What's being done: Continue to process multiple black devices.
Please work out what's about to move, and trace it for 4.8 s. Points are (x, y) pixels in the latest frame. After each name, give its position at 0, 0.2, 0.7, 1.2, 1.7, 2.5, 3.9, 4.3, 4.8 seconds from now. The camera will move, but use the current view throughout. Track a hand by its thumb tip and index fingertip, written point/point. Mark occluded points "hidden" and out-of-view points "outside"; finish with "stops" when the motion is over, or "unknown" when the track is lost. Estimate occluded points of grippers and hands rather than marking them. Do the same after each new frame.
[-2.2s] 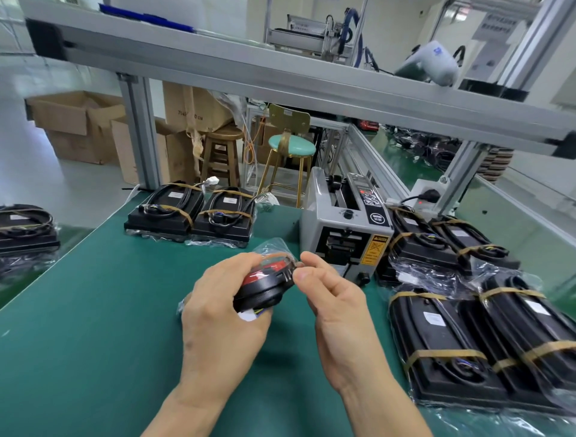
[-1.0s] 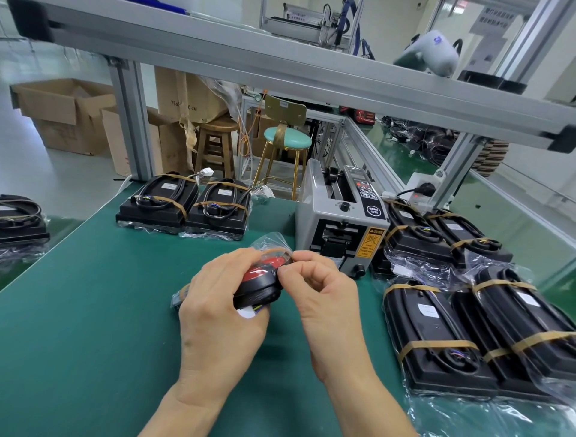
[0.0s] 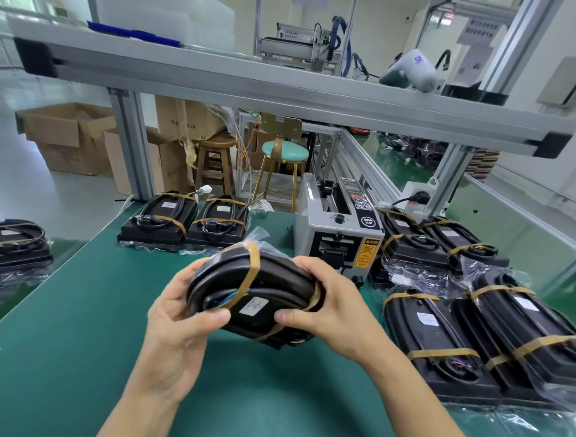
black device with red lens, rubber bands and plastic wrap: (254, 294) (257, 292) (237, 308) (234, 313) (232, 307) (255, 299) (247, 307) stops
left hand: (233, 327)/(225, 262) (232, 331)/(210, 249) (214, 292)/(216, 287) (208, 274)/(210, 286) (233, 330)/(226, 283) (241, 320)/(238, 282) (253, 337)/(236, 295) (253, 338)/(235, 295) (238, 304)/(242, 301)
right hand: (274, 319)/(281, 267) (278, 306)/(285, 262) (240, 313)/(245, 271) (234, 265)/(236, 274) (267, 249)/(260, 256) (335, 245)/(336, 248) (244, 304)/(240, 322) (248, 305)/(242, 313) (259, 302)/(249, 313)

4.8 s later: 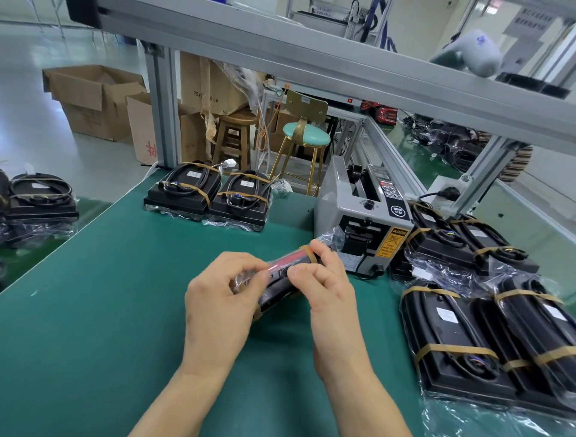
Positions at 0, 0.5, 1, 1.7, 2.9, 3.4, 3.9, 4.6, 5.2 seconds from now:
black device with red lens, rubber bands and plastic wrap: (277, 280) (273, 284) (270, 285) (275, 281) (280, 279) (300, 272) (297, 294) (301, 288) (301, 282)
left hand: (265, 277)/(270, 274) (262, 269)/(266, 264) (264, 267)/(266, 264) (262, 273)/(269, 267) (251, 263)/(259, 260) (315, 286)/(326, 217) (300, 317)/(336, 275) (308, 303)/(319, 268) (305, 302)/(318, 259)
right hand: (290, 277)/(279, 286) (275, 280)/(276, 297) (270, 277)/(269, 295) (273, 280)/(271, 294) (323, 268)/(333, 229) (327, 273)/(331, 245) (320, 264)/(324, 268) (360, 234)/(363, 237) (330, 268)/(329, 280)

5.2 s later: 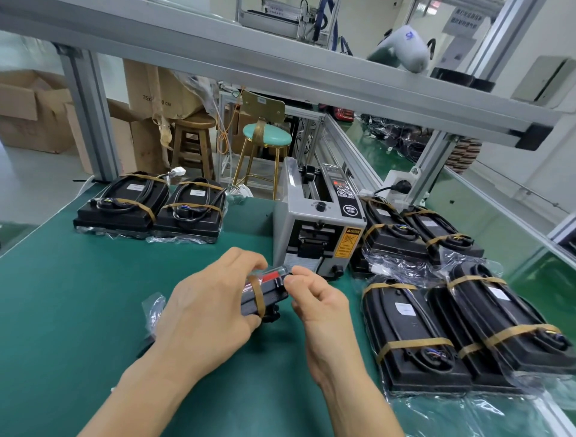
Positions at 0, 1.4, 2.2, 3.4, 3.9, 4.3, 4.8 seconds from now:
black device with red lens, rubber bands and plastic wrap: (249, 298) (215, 291) (205, 281) (226, 268) (217, 254) stops
left hand: (256, 320)/(265, 272) (218, 321)/(211, 230) (199, 338)/(221, 243) (232, 307)/(246, 246) (235, 292)/(236, 231) stops
right hand: (282, 279)/(279, 294) (254, 324)/(273, 236) (228, 291)/(224, 251) (321, 235)/(320, 236) (236, 245)/(232, 252) (238, 251)/(234, 255) (233, 250)/(229, 254)

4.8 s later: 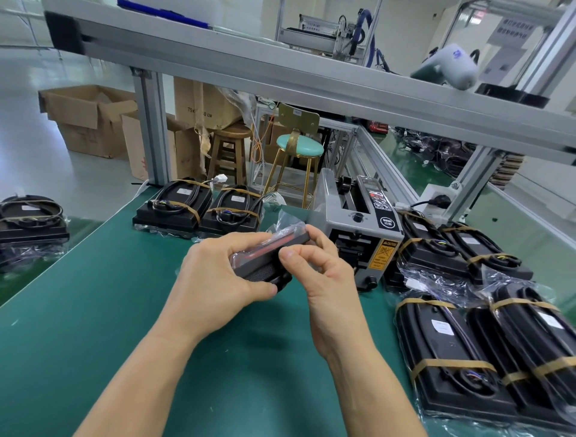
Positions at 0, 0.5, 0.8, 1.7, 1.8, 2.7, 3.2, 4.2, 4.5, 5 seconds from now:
black device with red lens, rubber bands and plastic wrap: (264, 259) (265, 260) (264, 260) (235, 270) (243, 276) (254, 297) (254, 293) (238, 277) (241, 279) (243, 280)
left hand: (279, 292)/(280, 237) (279, 294)/(283, 236) (278, 295)/(283, 238) (216, 298)/(239, 237) (202, 301)/(232, 244) (210, 291)/(218, 279) (217, 305)/(219, 279) (234, 316)/(212, 277) (247, 317)/(220, 283) (249, 321)/(223, 286)
right hand: (278, 254)/(274, 257) (279, 253)/(276, 258) (276, 256)/(276, 258) (266, 322)/(279, 244) (268, 328)/(276, 256) (282, 305)/(272, 271) (283, 304)/(272, 267) (347, 269)/(343, 250) (360, 254)/(352, 260) (352, 244)/(355, 248)

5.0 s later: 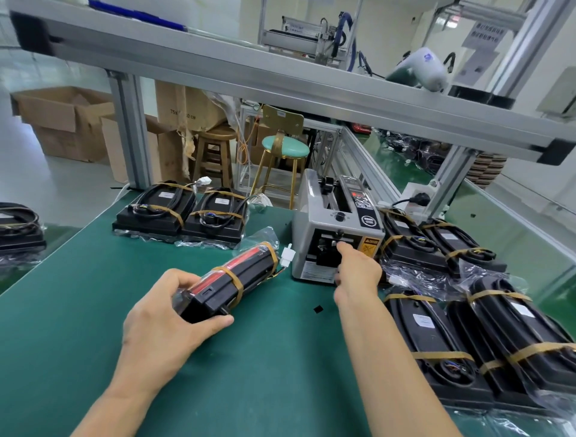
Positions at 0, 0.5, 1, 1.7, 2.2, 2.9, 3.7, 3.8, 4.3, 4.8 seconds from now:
black device with red lens, rubber bands and plastic wrap: (227, 282) (222, 291) (221, 290) (227, 288) (221, 297) (244, 303) (244, 298) (244, 294) stops
left hand: (233, 323)/(206, 288) (236, 326)/(208, 297) (239, 323)/(207, 296) (239, 326)/(209, 296) (212, 346)/(192, 297) (262, 277)/(262, 275) (252, 321)/(258, 285) (244, 331)/(253, 286) (251, 324)/(256, 285) (257, 304)/(253, 274)
right hand: (336, 243)/(338, 247) (218, 292)/(218, 302) (214, 296)/(213, 304) (228, 288)/(239, 274) (240, 303)/(255, 267) (285, 288)/(270, 278) (286, 272)/(277, 273) (312, 264)/(308, 269) (336, 244)/(338, 247) (272, 274)/(267, 278)

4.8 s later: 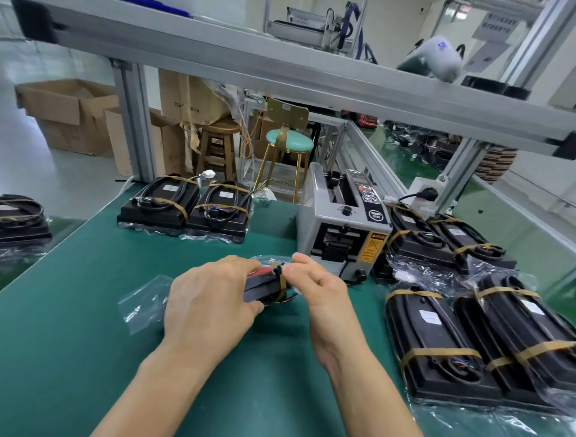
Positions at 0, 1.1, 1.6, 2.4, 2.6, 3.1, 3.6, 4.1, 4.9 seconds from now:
left hand: (262, 298)/(257, 268) (262, 299)/(262, 269) (262, 301)/(259, 275) (263, 296)/(261, 270) (262, 295)/(259, 272) (259, 309)/(259, 285) (256, 322)/(259, 291) stops
right hand: (278, 268)/(273, 272) (270, 278)/(263, 282) (270, 277)/(262, 279) (271, 276)/(263, 280) (270, 276)/(264, 285) (272, 279)/(266, 286) (271, 279)/(263, 284) (270, 280)/(264, 290) (270, 281)/(264, 288)

